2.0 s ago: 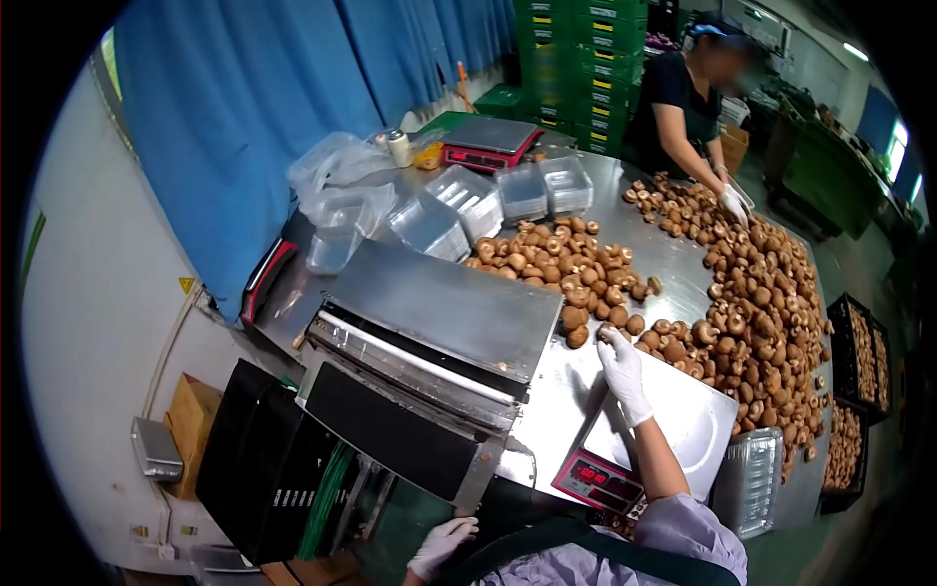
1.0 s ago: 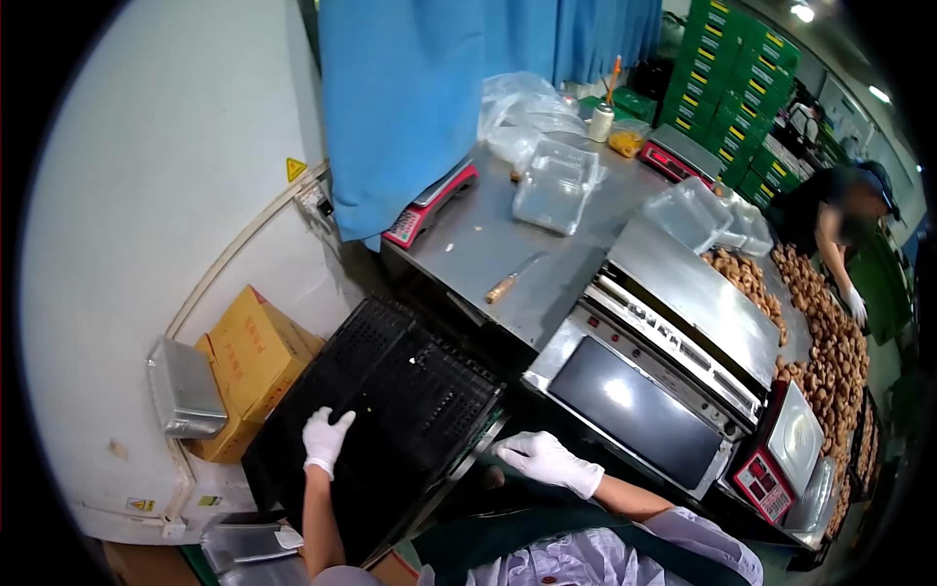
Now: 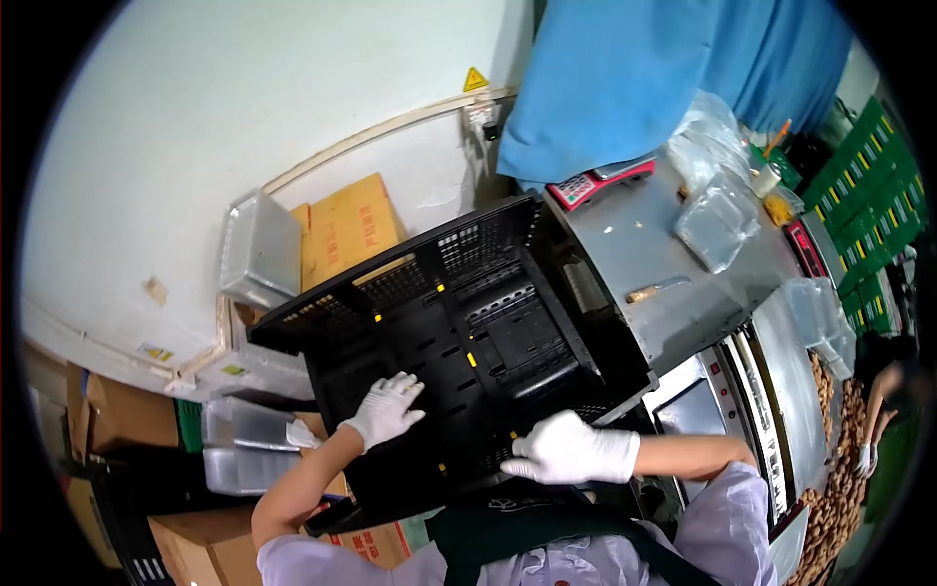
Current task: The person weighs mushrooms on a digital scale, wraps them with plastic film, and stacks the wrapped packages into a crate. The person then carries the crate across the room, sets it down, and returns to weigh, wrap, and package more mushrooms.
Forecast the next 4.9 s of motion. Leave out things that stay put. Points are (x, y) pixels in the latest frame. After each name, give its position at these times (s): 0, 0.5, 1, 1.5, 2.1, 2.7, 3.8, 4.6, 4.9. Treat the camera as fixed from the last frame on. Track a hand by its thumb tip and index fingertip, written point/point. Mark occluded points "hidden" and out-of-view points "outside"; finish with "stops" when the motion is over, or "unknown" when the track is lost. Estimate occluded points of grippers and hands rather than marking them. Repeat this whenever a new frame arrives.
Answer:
black folding plastic crate: (447, 359) (436, 366) (436, 359) (451, 359) (491, 369) stops
left hand: (419, 414)/(419, 385) (434, 447)/(432, 421) (421, 436)/(404, 425) (351, 404)/(338, 406) (520, 352)/(516, 342) (513, 302)/(521, 294) (769, 444)/(776, 430) (802, 536)/(807, 531) (785, 554)/(789, 550)
right hand: (506, 461)/(536, 450) (478, 392)/(493, 376) (532, 349)/(554, 337) (642, 337)/(654, 335) (686, 543)/(675, 548) (688, 585)/(680, 579) outside stops

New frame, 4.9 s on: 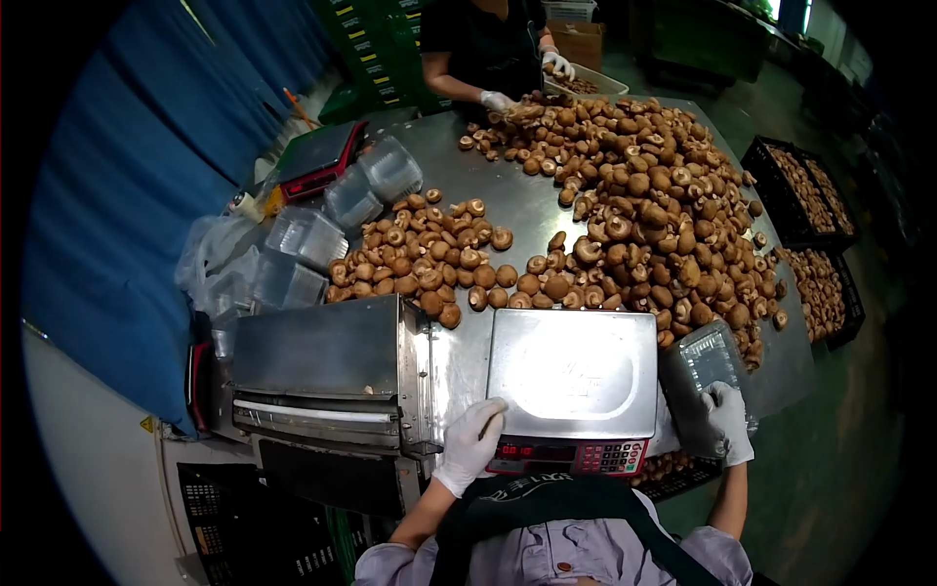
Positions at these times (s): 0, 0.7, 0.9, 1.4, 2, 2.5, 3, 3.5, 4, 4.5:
clear plastic tray: (712, 381) (568, 383) (560, 386) stops
handful of brown mushrooms: hidden hidden (452, 290) (452, 290) (441, 272) (444, 294) (437, 296) (523, 339) (557, 369) (565, 377)
left hand: (499, 416)/(501, 405) (456, 376)/(463, 365) (444, 380)/(450, 370) (426, 332)/(438, 336) unknown
right hand: (705, 396)/(709, 396) (588, 411)/(594, 399) (576, 403)/(582, 392) (542, 239)/(538, 245) (459, 225)/(453, 231) (439, 271)/(437, 269) (439, 275)/(433, 262) (542, 331)/(543, 298) (585, 384)/(598, 348) (593, 398)/(601, 362)

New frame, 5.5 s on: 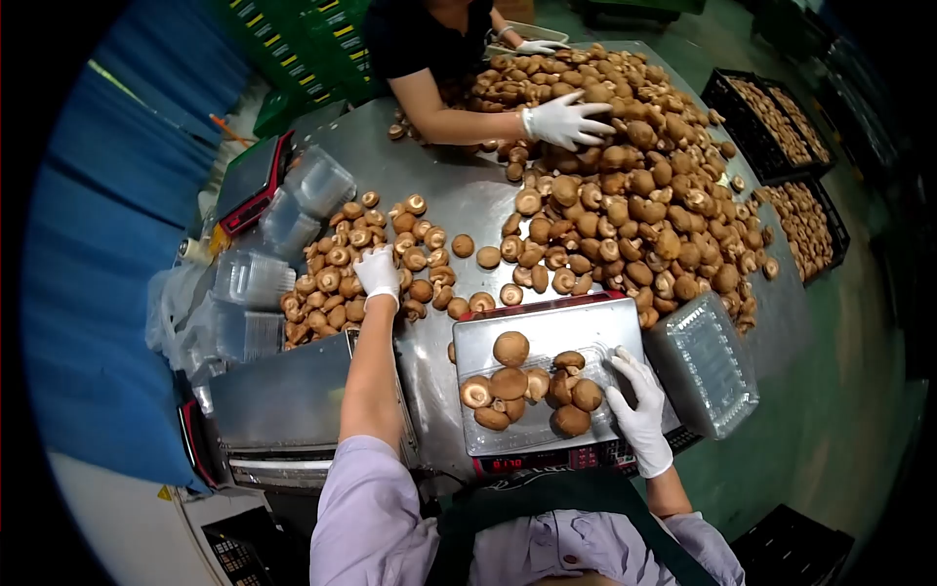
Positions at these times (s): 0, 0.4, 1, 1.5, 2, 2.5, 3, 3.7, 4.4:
handful of brown mushrooms: (527, 390) (527, 390) (527, 390) (527, 390) (539, 390) (546, 391) (572, 385) (570, 399) (546, 388)
brown mushroom: (372, 252) (484, 283) hidden hidden hidden hidden hidden hidden hidden
brown mushroom: (568, 362) (568, 362) (568, 362) (568, 362) (569, 357) (615, 361) (642, 384) (651, 407) hidden
left hand: (386, 261)/(389, 249) (485, 305)/(482, 277) (444, 395)/(440, 375) (516, 404)/(507, 369) (542, 439)/(548, 417) (528, 352)/(516, 319) (594, 393)/(594, 349) (560, 417)/(558, 370) (515, 421)/(509, 390)
right hand: (609, 391)/(615, 362) (600, 408)/(619, 370) (670, 457)/(672, 442) (633, 413)/(633, 397) (576, 350)/(561, 328) (614, 367)/(612, 334) (640, 398)/(640, 363) (646, 422)/(655, 381) (680, 471)/(678, 455)

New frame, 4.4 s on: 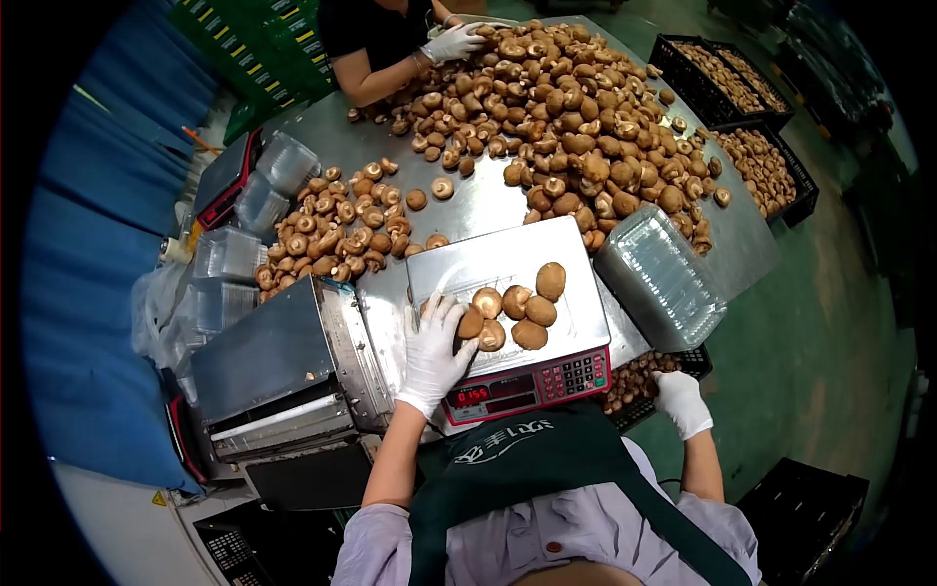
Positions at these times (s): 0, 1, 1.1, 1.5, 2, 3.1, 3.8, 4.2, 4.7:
brown mushroom: hidden (621, 171) (621, 168) (595, 219) (578, 278) (546, 278) (533, 282) (534, 286) hidden
left hand: (469, 338)/(458, 304) (502, 343)/(482, 298) (502, 344)/(482, 298) (501, 343)/(481, 300) (498, 343)/(480, 302) (404, 323)/(396, 308) (451, 333)/(421, 302) (464, 343)/(447, 306) (459, 334)/(441, 307)
right hand: (659, 396)/(654, 380) (617, 181)/(621, 156) (619, 173)/(624, 156) (614, 200)/(590, 219) (586, 277)/(581, 268) (543, 286)/(552, 251) (534, 287)/(534, 256) (541, 288)/(541, 262) (510, 311)/(501, 276)

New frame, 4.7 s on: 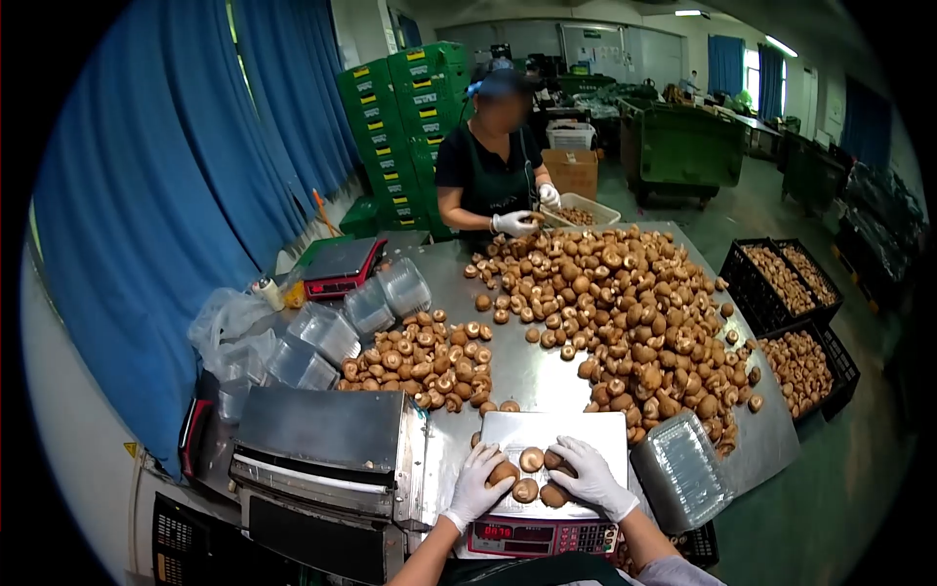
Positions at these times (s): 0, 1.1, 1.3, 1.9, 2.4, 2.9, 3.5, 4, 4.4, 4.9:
clear plastic tray: (533, 478) (448, 442) (367, 427) (309, 432) (305, 432) (305, 432) (305, 432) (306, 434) (300, 438) (316, 545)
handful of brown mushrooms: (533, 476) (449, 440) (367, 426) (309, 430) (306, 431) (306, 431) (306, 431) (306, 433) (300, 438) (316, 545)
brown mushroom: hidden (496, 425) (407, 413) (333, 423) (324, 425) (324, 425) (324, 425) (327, 426) hidden hidden
sheet of clear plastic film: hidden hidden hidden hidden (301, 473) (258, 477) (321, 428) (316, 434) (307, 437) (323, 541)
left hand: (509, 479)/(502, 455) (381, 439)/(386, 435) (318, 423)/(323, 422) (271, 428)/(274, 430) (248, 470)/(259, 470) (196, 452)/(201, 461) (276, 408)/(277, 390) (261, 413)/(270, 415) (260, 422)/(266, 437) (268, 530)/(270, 544)
right hand: (555, 472)/(557, 445) (512, 432)/(519, 435) (424, 421)/(436, 423) (343, 433)/(358, 438) (352, 491)/(343, 477) (317, 523)/(316, 518) (347, 406)/(353, 397) (360, 422)/(371, 420) (340, 437)/(354, 449) (359, 557)/(370, 562)

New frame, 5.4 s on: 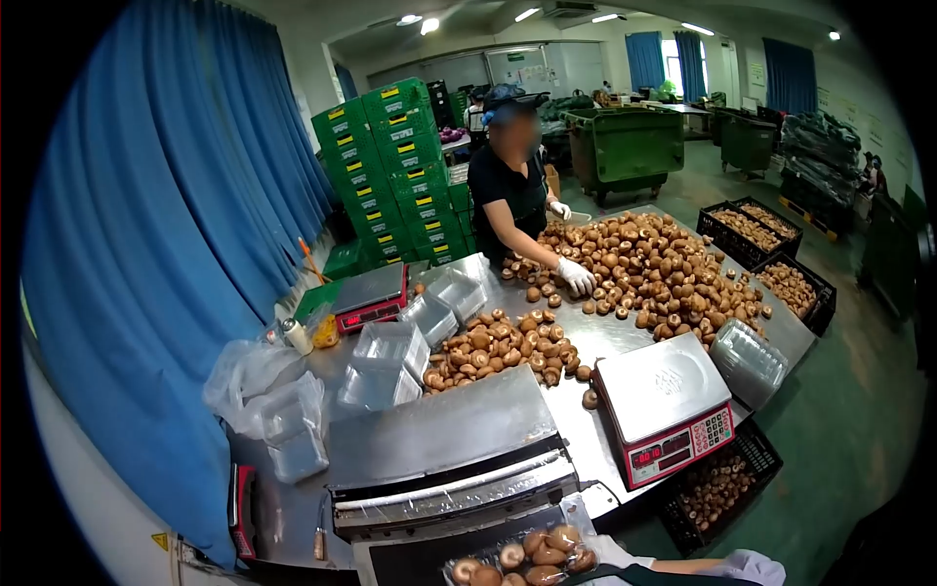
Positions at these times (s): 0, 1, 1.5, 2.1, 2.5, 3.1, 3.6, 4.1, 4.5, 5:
clear plastic tray: (508, 560) (570, 554) (533, 558) outside outside outside outside hidden hidden hidden
handful of brown mushrooms: (509, 560) (574, 553) (534, 559) outside outside outside outside hidden hidden hidden
sheet of clear plastic film: (508, 555) (570, 551) (532, 551) outside outside outside outside hidden hidden hidden
clear plastic tray: (750, 362) (750, 362) (750, 362) (750, 362) (750, 362) (750, 362) (748, 354) (746, 352) (749, 349) (673, 374)

